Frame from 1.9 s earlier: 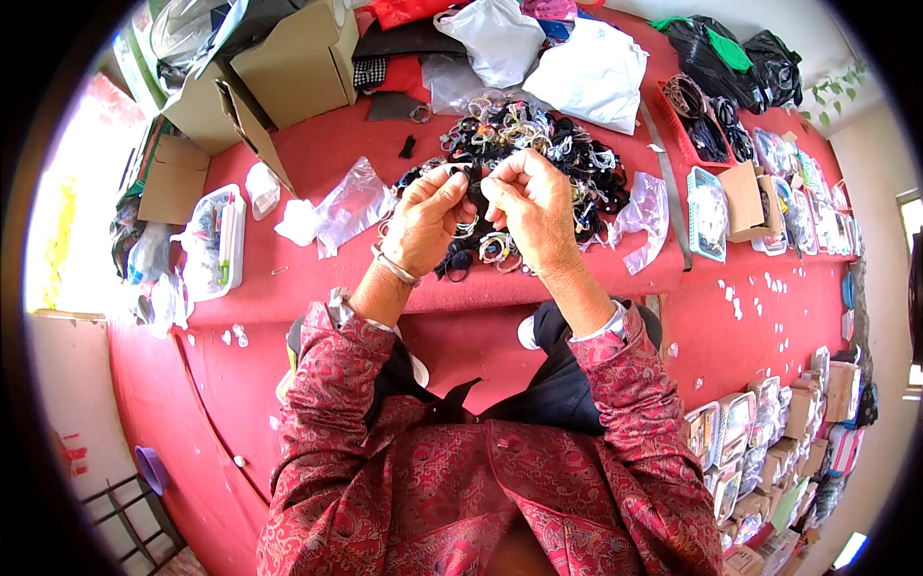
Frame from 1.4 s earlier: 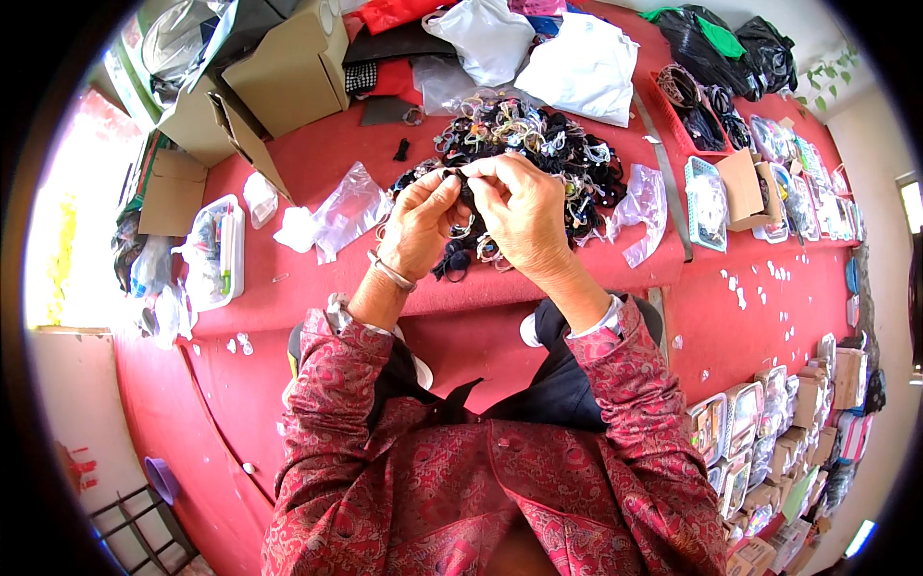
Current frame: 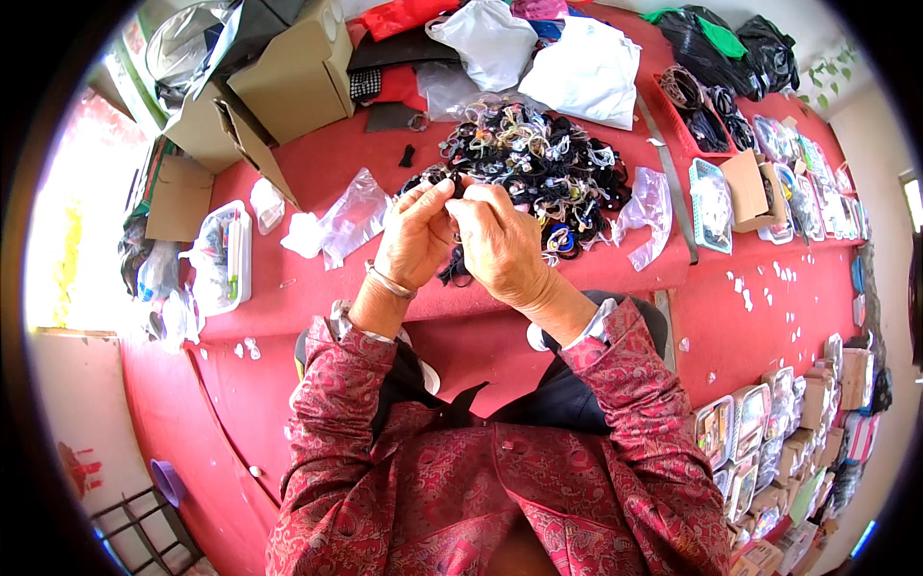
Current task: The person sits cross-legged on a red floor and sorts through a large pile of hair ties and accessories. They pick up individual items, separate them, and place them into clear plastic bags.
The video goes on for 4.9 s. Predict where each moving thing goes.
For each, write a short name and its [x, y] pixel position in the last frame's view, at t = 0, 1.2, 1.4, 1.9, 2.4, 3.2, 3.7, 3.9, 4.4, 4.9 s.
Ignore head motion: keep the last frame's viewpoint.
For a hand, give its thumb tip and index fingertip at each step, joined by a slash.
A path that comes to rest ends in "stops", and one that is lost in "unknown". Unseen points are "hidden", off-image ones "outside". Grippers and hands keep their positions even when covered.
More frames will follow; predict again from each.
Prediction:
bundle of black hair ties: [456, 189] [451, 208] [456, 209] [455, 210] [447, 210] [452, 214] [445, 211] [444, 209] [450, 209] [453, 210]
left hand: [439, 186]/[458, 180] [442, 189]/[448, 189] [449, 198]/[455, 196] [448, 195]/[454, 193] [443, 196]/[449, 192] [460, 219]/[462, 213] [443, 201]/[441, 197] [445, 200]/[445, 199] [459, 216]/[460, 210] [456, 213]/[460, 207]
right hand: [462, 212]/[458, 202] [464, 208]/[461, 201] [470, 192]/[475, 191] [472, 194]/[476, 191] [468, 199]/[467, 196] [464, 203]/[470, 199] [466, 201]/[473, 198] [465, 205]/[467, 199] [456, 203]/[473, 206] [465, 196]/[473, 196]

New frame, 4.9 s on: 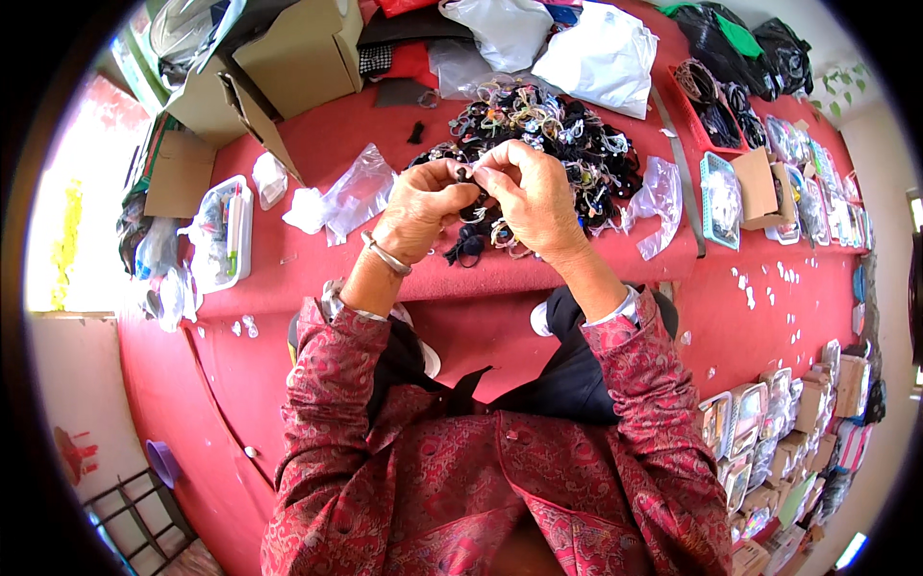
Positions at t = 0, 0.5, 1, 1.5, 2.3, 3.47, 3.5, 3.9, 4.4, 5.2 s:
bundle of black hair ties: [467, 184] [462, 192] [460, 200] [470, 220] [469, 218] [467, 187] [467, 187] [479, 188] [491, 183] [468, 193]
left hand: [470, 188]/[474, 183] [454, 183]/[464, 166] [454, 193]/[464, 180] [472, 209]/[490, 175] [460, 211]/[478, 204] [468, 175]/[472, 181] [466, 173]/[471, 180] [458, 170]/[476, 173] [468, 183]/[481, 169] [455, 178]/[472, 195]
right hand: [480, 170]/[488, 170] [476, 172]/[481, 182] [489, 162]/[487, 161] [472, 190]/[461, 192] [480, 180]/[478, 186] [488, 172]/[490, 173] [489, 172]/[490, 171] [496, 165]/[498, 166] [501, 158]/[500, 159] [479, 170]/[477, 178]

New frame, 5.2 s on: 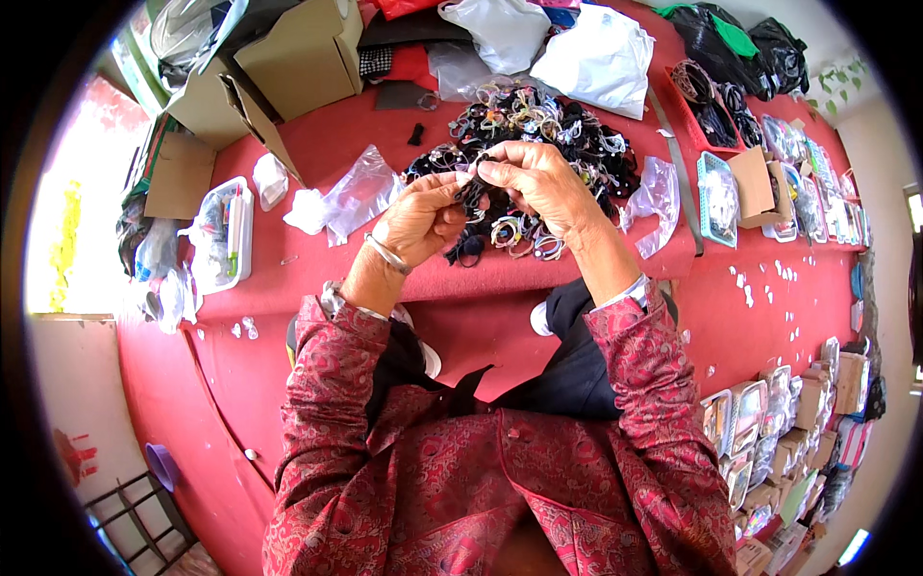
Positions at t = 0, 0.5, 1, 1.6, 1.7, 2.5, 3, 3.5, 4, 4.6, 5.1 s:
bundle of black hair ties: [472, 190] [486, 188] [472, 194] [468, 181] [481, 189] [452, 193] [461, 190] [415, 181] [396, 171] [397, 200] [398, 214]
left hand: [459, 175]/[476, 192] [485, 192]/[491, 206] [464, 179]/[476, 207] [475, 182]/[468, 204] [482, 192]/[476, 216] [463, 199]/[465, 198] [455, 184]/[454, 205] [420, 169]/[434, 178] [396, 153]/[402, 172] [384, 164]/[389, 186] [409, 226]/[406, 217]
right hand: [484, 167]/[481, 175] [499, 160]/[498, 172] [482, 166]/[486, 173] [512, 142]/[506, 139] [482, 165]/[476, 143] [460, 178]/[465, 178] [462, 197]/[450, 176] [510, 133]/[519, 138] [488, 167]/[497, 167] [499, 163]/[511, 166] [509, 176]/[519, 178]

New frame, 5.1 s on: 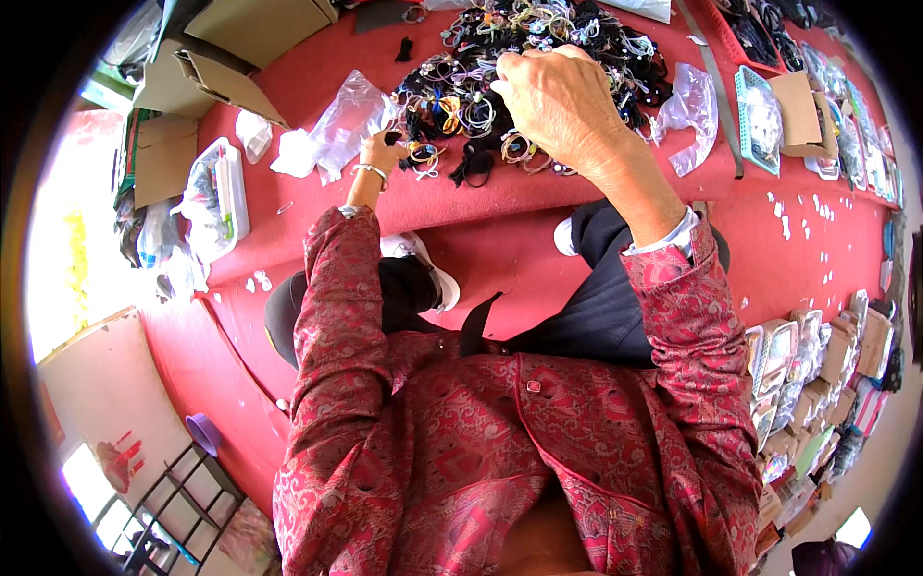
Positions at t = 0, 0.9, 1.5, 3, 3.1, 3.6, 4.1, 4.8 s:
bundle of black hair ties: [392, 138] [386, 145] [377, 147] [375, 140] [370, 154] hidden hidden [352, 179]
left hand: [407, 149]/[402, 140] [394, 143]/[395, 130] [356, 131]/[383, 133] [369, 133]/[377, 123] [368, 137]/[371, 134] [354, 171]/[340, 174] [423, 118]/[404, 110] [408, 76]/[409, 73]
right hand: [504, 81]/[518, 82] [523, 88]/[525, 89] [521, 94]/[525, 93] [525, 93]/[525, 96] [521, 93]/[520, 95] [520, 95]/[521, 94] [502, 162]/[514, 165] [477, 183]/[485, 180]

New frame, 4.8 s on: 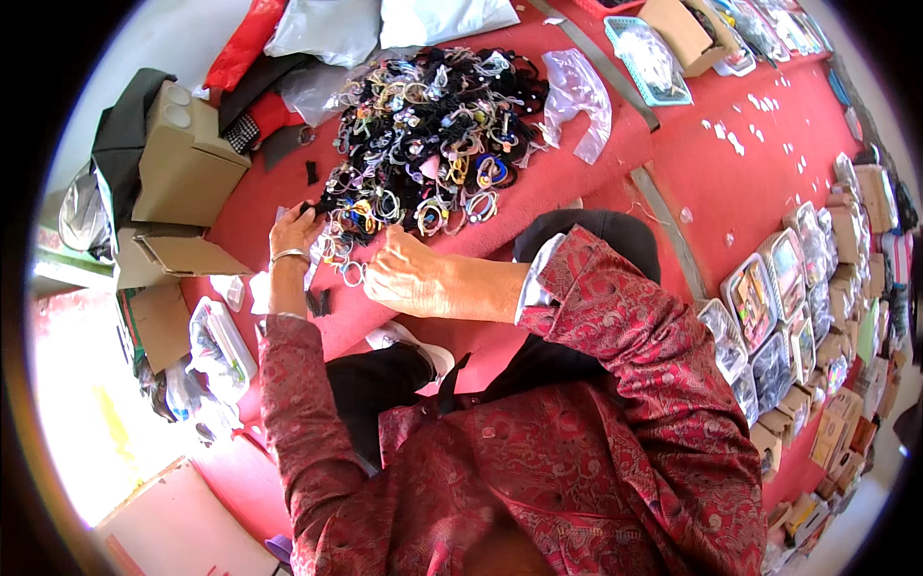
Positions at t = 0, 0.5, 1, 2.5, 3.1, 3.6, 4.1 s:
black hair tie: [307, 209] [377, 223] [391, 183] hidden hidden hidden hidden
clear plastic bag: [578, 99] [578, 99] [578, 99] [570, 94] [485, 79] [373, 210] [335, 181]
left hand: [312, 207]/[313, 203] [362, 220]/[368, 230] [319, 208]/[341, 201] [304, 230]/[300, 224] [346, 188]/[360, 179] [359, 198]/[365, 206] [281, 223]/[285, 223]
right hand: [384, 285]/[391, 279] [384, 236]/[397, 226] [373, 201]/[387, 213] [584, 97]/[585, 96] [492, 58]/[477, 55] [379, 202]/[383, 200] [417, 127]/[416, 127]

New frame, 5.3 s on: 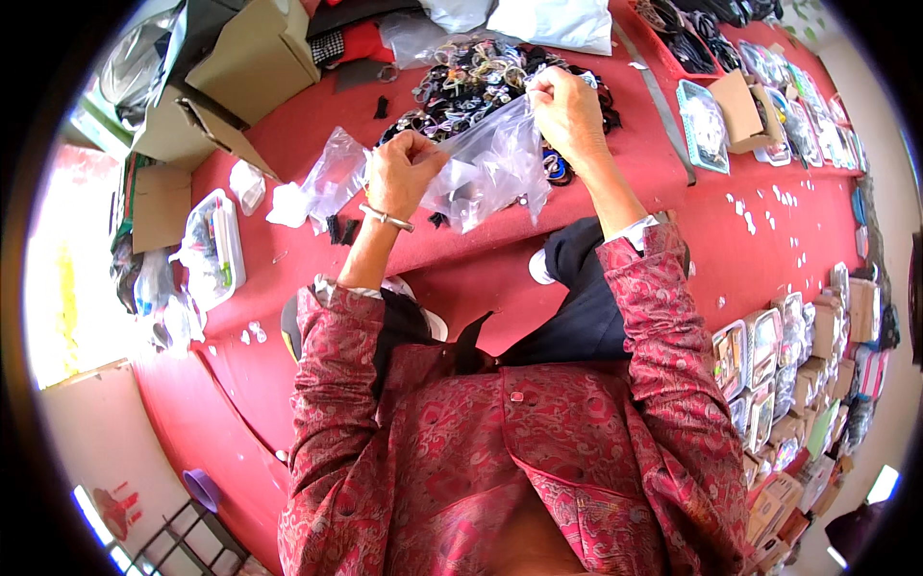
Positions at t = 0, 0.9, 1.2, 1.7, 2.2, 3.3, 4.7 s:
clear plastic bag: [487, 166] [423, 146] [432, 128] [463, 131] [480, 131] [476, 195] [465, 179]
left hand: [442, 154]/[430, 155] [336, 133]/[346, 128] [361, 134]/[364, 132] [404, 157]/[406, 100] [414, 154]/[437, 105] [433, 144]/[447, 134] [432, 144]/[435, 143]
right hand: [537, 91]/[536, 94] [495, 111]/[483, 110] [493, 77]/[487, 79] [511, 66]/[497, 83] [528, 77]/[535, 61] [478, 172]/[478, 164] [485, 123]/[481, 130]

